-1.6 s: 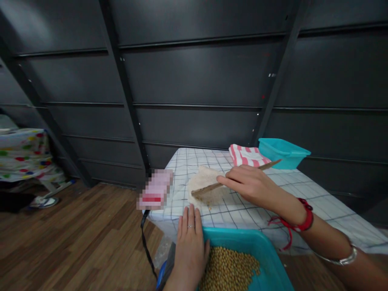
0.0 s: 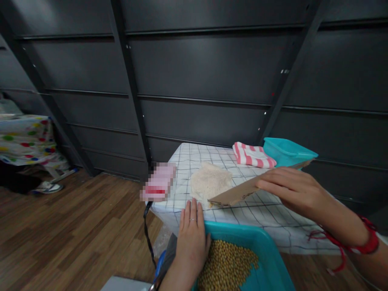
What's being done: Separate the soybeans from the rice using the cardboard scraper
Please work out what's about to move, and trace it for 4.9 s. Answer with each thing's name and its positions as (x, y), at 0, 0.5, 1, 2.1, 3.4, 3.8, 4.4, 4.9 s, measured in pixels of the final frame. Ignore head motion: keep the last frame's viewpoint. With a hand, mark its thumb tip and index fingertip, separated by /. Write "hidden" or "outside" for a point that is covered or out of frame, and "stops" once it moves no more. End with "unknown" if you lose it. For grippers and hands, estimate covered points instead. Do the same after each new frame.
brown cardboard scraper: (252, 187) (259, 192) (259, 193) (268, 203) (264, 207) (260, 216) (263, 217) (255, 197)
right hand: (270, 184)/(257, 186) (280, 190)/(263, 192) (280, 189)/(262, 191) (306, 201)/(275, 200) (296, 208)/(270, 209) (285, 216)/(264, 217) (293, 220)/(272, 221) (278, 196)/(256, 195)

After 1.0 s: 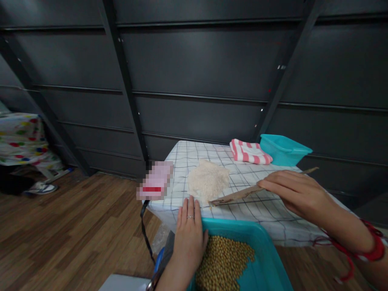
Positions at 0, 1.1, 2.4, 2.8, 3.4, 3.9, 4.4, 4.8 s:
brown cardboard scraper: (255, 189) (263, 199) (259, 203) (255, 212) (258, 213) (250, 193) (251, 198) (258, 201)
left hand: (197, 226)/(198, 201) (196, 227)/(198, 199) (196, 227)/(195, 202) (194, 228)/(193, 200) (192, 226)/(190, 199) (193, 226)/(190, 202) (193, 226)/(191, 201) (192, 225)/(190, 198)
right hand: (275, 185)/(257, 188) (300, 196)/(270, 196) (291, 203)/(265, 204) (279, 211)/(259, 213) (287, 215)/(267, 217) (273, 191)/(251, 191) (275, 194)/(252, 194) (293, 202)/(261, 203)

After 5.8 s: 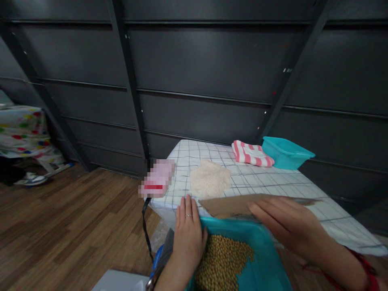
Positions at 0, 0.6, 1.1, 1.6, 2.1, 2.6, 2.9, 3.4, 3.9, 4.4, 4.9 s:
brown cardboard scraper: (249, 205) (236, 178) (243, 175) (252, 166) (269, 175) (269, 176) (266, 184) (267, 191) (266, 197) (264, 199) (266, 201)
left hand: (196, 225)/(193, 200) (197, 224)/(194, 200) (198, 224)/(197, 199) (201, 222)/(201, 197) (203, 220)/(202, 196) (203, 221)/(203, 197) (203, 221)/(203, 197) (203, 221)/(201, 198) stops
right hand: (265, 211)/(248, 212) (251, 174)/(235, 171) (258, 172)/(242, 172) (264, 165)/(247, 160) (288, 177)/(267, 171) (287, 179)/(263, 172) (285, 185)/(262, 179) (289, 192)/(265, 186) (288, 196)/(265, 194) (289, 197)/(265, 194) (291, 201)/(268, 200)

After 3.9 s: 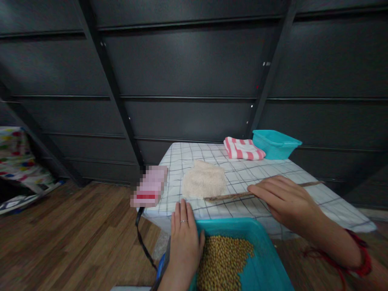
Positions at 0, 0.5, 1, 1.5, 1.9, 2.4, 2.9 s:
brown cardboard scraper: (249, 195) (248, 197) (250, 199) (248, 205) (249, 209) (250, 217) (250, 206)
right hand: (270, 191)/(248, 192) (271, 192)/(248, 192) (272, 196)/(251, 197) (267, 204)/(250, 208) (262, 212)/(256, 219) (266, 220)/(257, 225) (270, 205)/(253, 209)

